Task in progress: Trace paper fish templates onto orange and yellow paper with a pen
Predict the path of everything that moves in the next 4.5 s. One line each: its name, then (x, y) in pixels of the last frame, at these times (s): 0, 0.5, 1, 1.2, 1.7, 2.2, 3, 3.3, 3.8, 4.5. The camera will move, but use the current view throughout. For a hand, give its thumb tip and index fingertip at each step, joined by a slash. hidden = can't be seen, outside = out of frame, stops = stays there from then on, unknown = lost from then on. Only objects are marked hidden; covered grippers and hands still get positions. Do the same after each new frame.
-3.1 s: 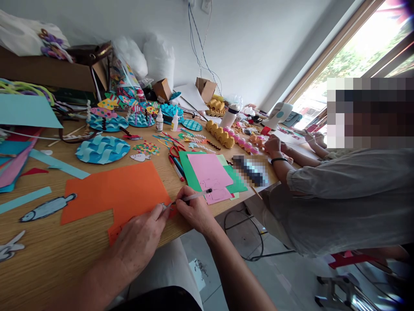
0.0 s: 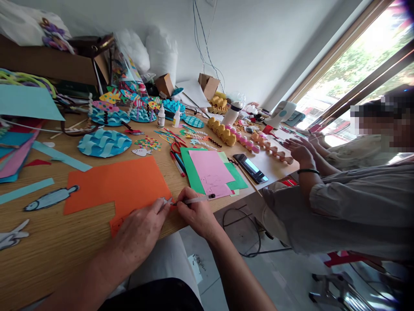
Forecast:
right hand: (181, 204)/(181, 206) (182, 203)/(181, 204) (179, 203)/(177, 205) (178, 204)/(175, 205) (182, 203)/(180, 205) (177, 205)/(175, 206) (179, 205)/(178, 207) (177, 206)/(176, 207) (177, 208)/(174, 210) (176, 210)/(175, 212)

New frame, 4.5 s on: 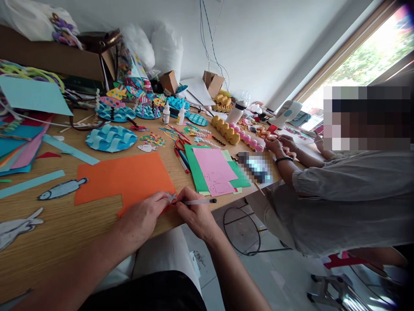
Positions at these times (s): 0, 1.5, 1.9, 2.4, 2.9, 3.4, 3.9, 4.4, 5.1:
right hand: (181, 204)/(180, 206) (181, 204)/(180, 207) (179, 205)/(177, 207) (180, 206)/(179, 208) (179, 206)/(176, 208) (177, 206)/(174, 208) (176, 206)/(173, 209) (178, 205)/(176, 208) (180, 198)/(173, 188)

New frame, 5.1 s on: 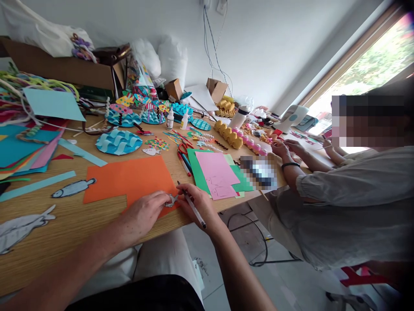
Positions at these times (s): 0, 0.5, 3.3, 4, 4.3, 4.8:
small paper fish template: (171, 200) (168, 199) (11, 232) stops
left hand: (164, 204)/(174, 207) (161, 202)/(169, 198) (152, 234)/(167, 233) (156, 239)/(176, 225) (152, 235)/(171, 216) (153, 234)/(174, 215)
right hand: (181, 200)/(175, 190) (181, 200)/(175, 191) (177, 199)/(176, 202) (178, 202)/(177, 205) (174, 205)/(170, 205) (171, 203)/(168, 204)

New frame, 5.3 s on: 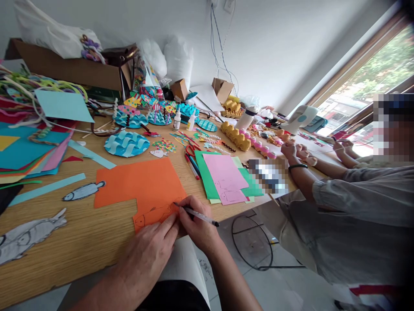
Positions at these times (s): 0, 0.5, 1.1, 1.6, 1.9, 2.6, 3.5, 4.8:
right hand: (181, 208)/(178, 209) (187, 213)/(185, 216) (183, 208)/(181, 211) (183, 209)/(181, 212) (188, 213)/(187, 217) (182, 208)/(180, 209) (183, 207)/(180, 210) (184, 214)/(181, 215)

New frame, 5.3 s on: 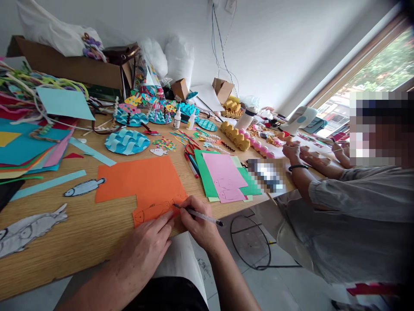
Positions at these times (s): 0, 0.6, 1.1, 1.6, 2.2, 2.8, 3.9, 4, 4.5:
pen with black end cap: (199, 214) (197, 214) (197, 215) (198, 214) (208, 214) (198, 216) (198, 219) stops
left hand: (160, 235)/(176, 220) (160, 235)/(175, 219) (160, 236)/(175, 219) (160, 236)/(177, 221) (161, 233)/(175, 219) (159, 220)/(172, 215) (158, 224)/(170, 218) stops
right hand: (184, 210)/(180, 213) (183, 211)/(181, 213) (184, 211)/(181, 213) (184, 210)/(181, 213) (192, 205)/(190, 207) (186, 207)/(181, 207) (186, 208)/(181, 208) (185, 208)/(182, 209) (187, 208)/(185, 210)

